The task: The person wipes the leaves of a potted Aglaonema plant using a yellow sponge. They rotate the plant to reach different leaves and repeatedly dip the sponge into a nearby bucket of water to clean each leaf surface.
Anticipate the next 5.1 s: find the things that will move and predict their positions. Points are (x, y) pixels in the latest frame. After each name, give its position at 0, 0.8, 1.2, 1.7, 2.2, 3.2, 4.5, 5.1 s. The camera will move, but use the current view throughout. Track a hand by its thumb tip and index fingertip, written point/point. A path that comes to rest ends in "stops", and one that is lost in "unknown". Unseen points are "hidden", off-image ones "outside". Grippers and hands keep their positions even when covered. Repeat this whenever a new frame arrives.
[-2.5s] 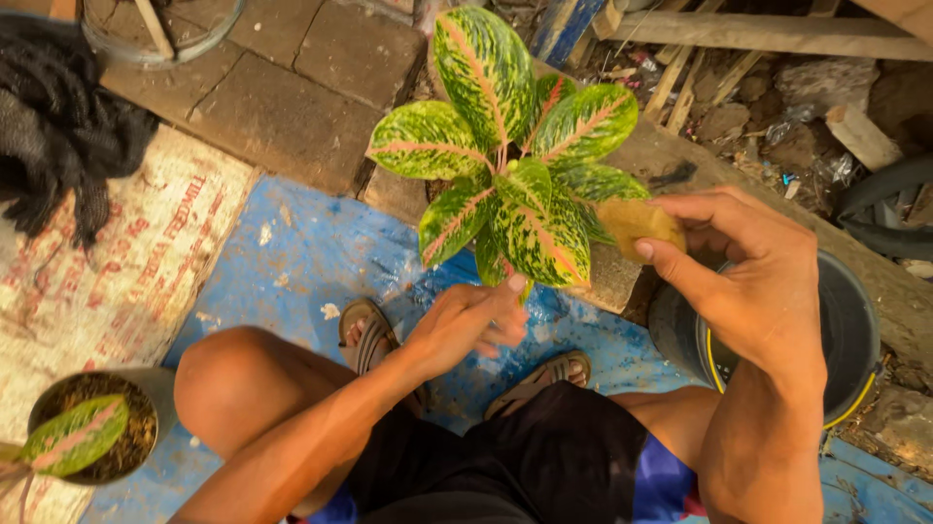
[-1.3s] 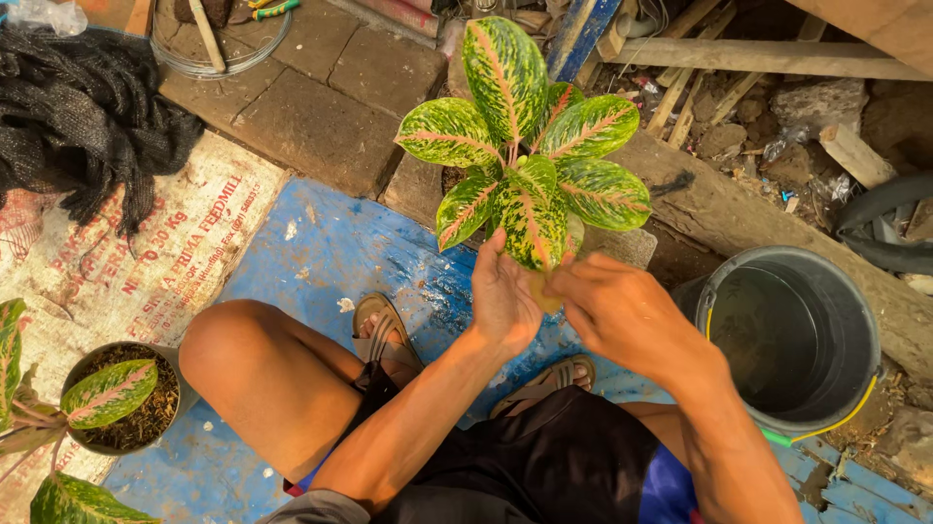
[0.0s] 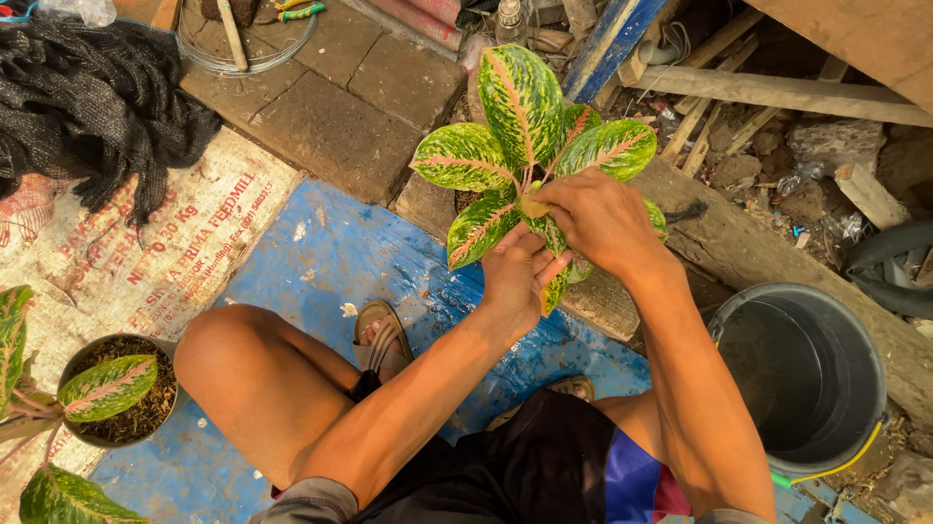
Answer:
yellow sponge: (534, 202) (657, 215) (637, 196) (561, 199) (575, 181) (720, 245) (582, 190) (720, 152)
left hand: (541, 238)/(543, 224) (518, 243)/(524, 223) (563, 213)/(576, 188) (535, 169)/(537, 153) (534, 214)/(566, 177) (449, 286)/(463, 263) (548, 222)/(577, 180) (554, 182)/(553, 165)
right hand: (550, 210)/(537, 195) (678, 210)/(674, 187) (655, 192)/(656, 147) (568, 193)/(578, 166) (578, 190)/(586, 148) (719, 239)/(733, 209) (593, 179)/(602, 162) (749, 162)/(769, 145)

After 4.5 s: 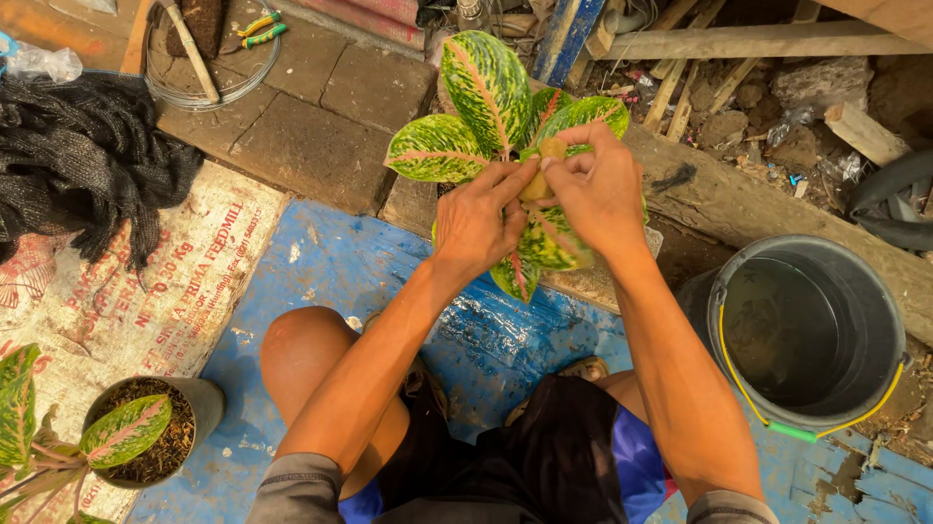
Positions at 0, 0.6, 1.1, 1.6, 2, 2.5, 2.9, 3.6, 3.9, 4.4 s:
potted Aglaonema plant with green and pink leaves: (507, 163) (507, 163) (507, 163) (512, 163) (504, 171) (494, 174) (488, 166) stops
yellow sponge: (542, 175) (670, 113) (641, 243) hidden hidden hidden (573, 301) (503, 267) (455, 244) hidden
left hand: (515, 212)/(536, 166) (512, 172)/(509, 155) (520, 201)/(516, 171) (444, 270)/(447, 266) (445, 235)/(455, 227) (431, 207)/(454, 202) (430, 265)/(442, 266) (481, 249)/(483, 222) (436, 238)/(466, 216) (439, 235)/(472, 216)
right hand: (550, 161)/(557, 142) (701, 117)/(718, 96) (623, 231)/(622, 197) (556, 201)/(544, 185) (560, 223)/(535, 191) (516, 265)/(512, 226) (555, 292)/(550, 285) (521, 241)/(510, 218) (491, 254)/(466, 244) (483, 241)/(461, 222)

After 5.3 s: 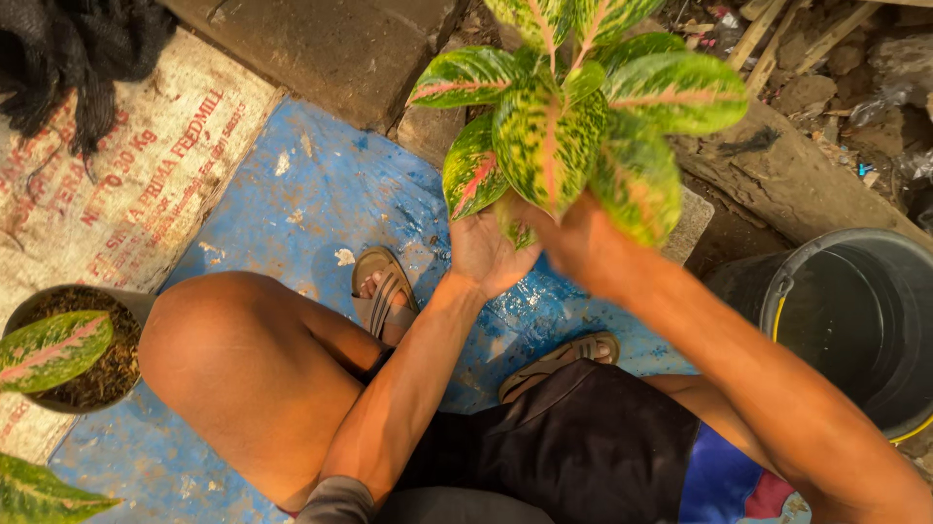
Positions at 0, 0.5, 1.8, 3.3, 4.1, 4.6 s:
yellow sponge: hidden (498, 246) (623, 189) hidden (597, 332) hidden
left hand: (479, 173)/(537, 156) (475, 175)/(532, 162) (552, 206)/(547, 202) (509, 184)/(533, 163) (533, 211)/(528, 206) (492, 223)/(483, 210)
right hand: (550, 232)/(513, 210) (520, 274)/(510, 253) (636, 200)/(631, 174) (569, 197)/(559, 187) (605, 335)/(611, 331) (658, 224)/(660, 213)

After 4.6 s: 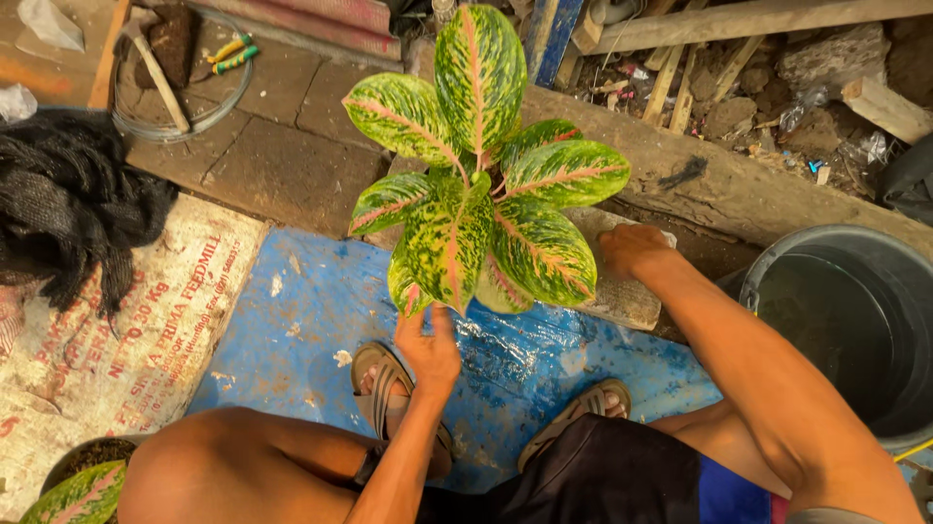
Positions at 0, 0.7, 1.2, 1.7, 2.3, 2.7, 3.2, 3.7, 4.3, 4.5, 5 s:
potted Aglaonema plant with green and pink leaves: (481, 178) (484, 183) (484, 197) (473, 186) stops
yellow sponge: hidden hidden hidden (556, 313) hidden hidden hidden hidden (558, 259) (541, 242) (517, 229)
left hand: (442, 300)/(434, 290) (451, 242)/(456, 226) (396, 217)/(418, 203) (430, 280)/(437, 264) (462, 247)/(466, 230) (447, 252)/(458, 232) (420, 239)/(447, 224) (438, 241)/(457, 230) (517, 276)/(503, 263) (514, 273)/(492, 253) (496, 273)/(490, 263)
right hand: (606, 261)/(608, 249) (521, 258)/(513, 234) (527, 297)/(525, 285) (548, 305)/(531, 307) (502, 216)/(496, 196) (490, 241)/(471, 211) (489, 267)/(467, 256) (500, 298)/(479, 282) (578, 272)/(563, 256) (556, 256)/(548, 242) (522, 224)/(532, 224)

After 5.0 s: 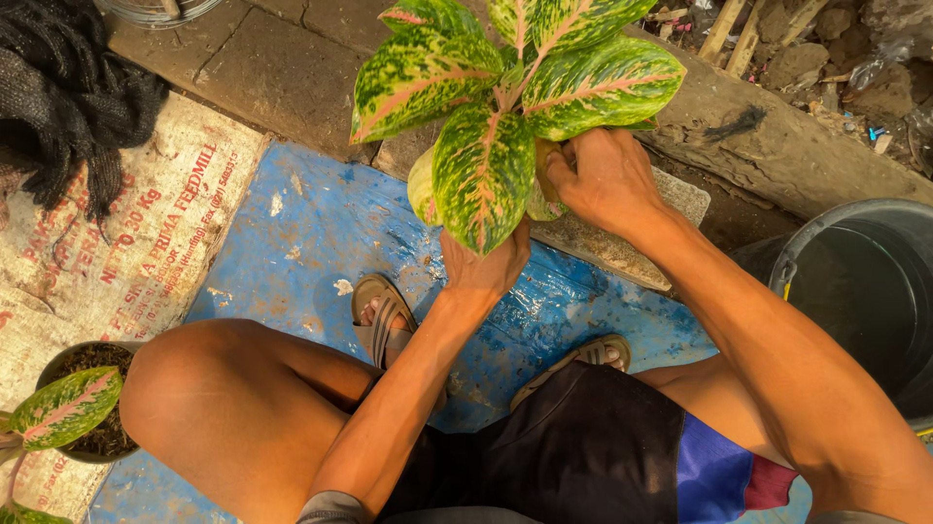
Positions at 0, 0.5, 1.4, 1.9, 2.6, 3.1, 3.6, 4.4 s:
yellow sponge: (548, 163) (551, 178) (558, 208) (584, 223) hidden hidden hidden hidden
left hand: (520, 211)/(514, 199) (481, 188)/(488, 164) (483, 187)/(484, 167) (512, 223)/(508, 204) (523, 204)/(521, 174) (514, 208)/(523, 173) (515, 194)/(522, 192) (509, 181)/(504, 159)
right hand: (555, 157)/(566, 159) (531, 163)/(531, 150) (561, 217)/(554, 207) (576, 212)/(569, 209) (569, 120)/(545, 116) (584, 117)/(566, 111) (595, 111)/(572, 108) (553, 157)/(553, 118)

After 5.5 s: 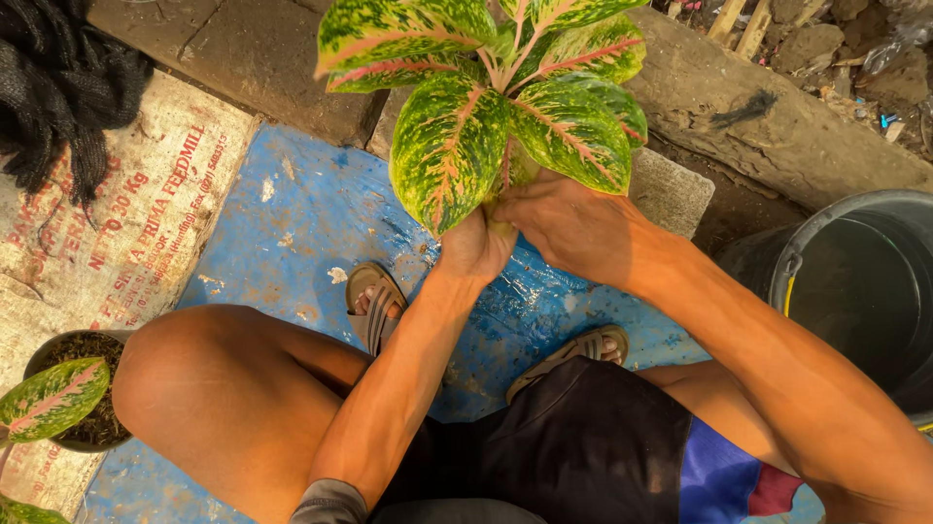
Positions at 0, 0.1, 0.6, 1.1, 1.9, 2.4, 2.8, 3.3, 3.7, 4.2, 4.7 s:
yellow sponge: (499, 218) (510, 226) (510, 208) (521, 224) hidden hidden hidden hidden hidden (500, 195) (591, 229)
left hand: (474, 165)/(504, 150) (470, 168)/(501, 147) (468, 162)/(502, 136) (483, 168)/(502, 143) (511, 180)/(498, 171) (481, 170)/(488, 147) (473, 164)/(500, 140) (491, 172)/(492, 147) (480, 170)/(493, 142) (471, 174)/(491, 151) (530, 201)/(502, 168)
right hand: (522, 228)/(495, 217) (536, 221)/(514, 211) (538, 209)/(520, 193) (546, 220)/(528, 208) (570, 126)/(563, 94) (542, 152)/(534, 124) (510, 185)/(513, 153) (575, 194)/(582, 173) (519, 189)/(520, 153) (523, 205)/(517, 172) (609, 245)/(600, 228)

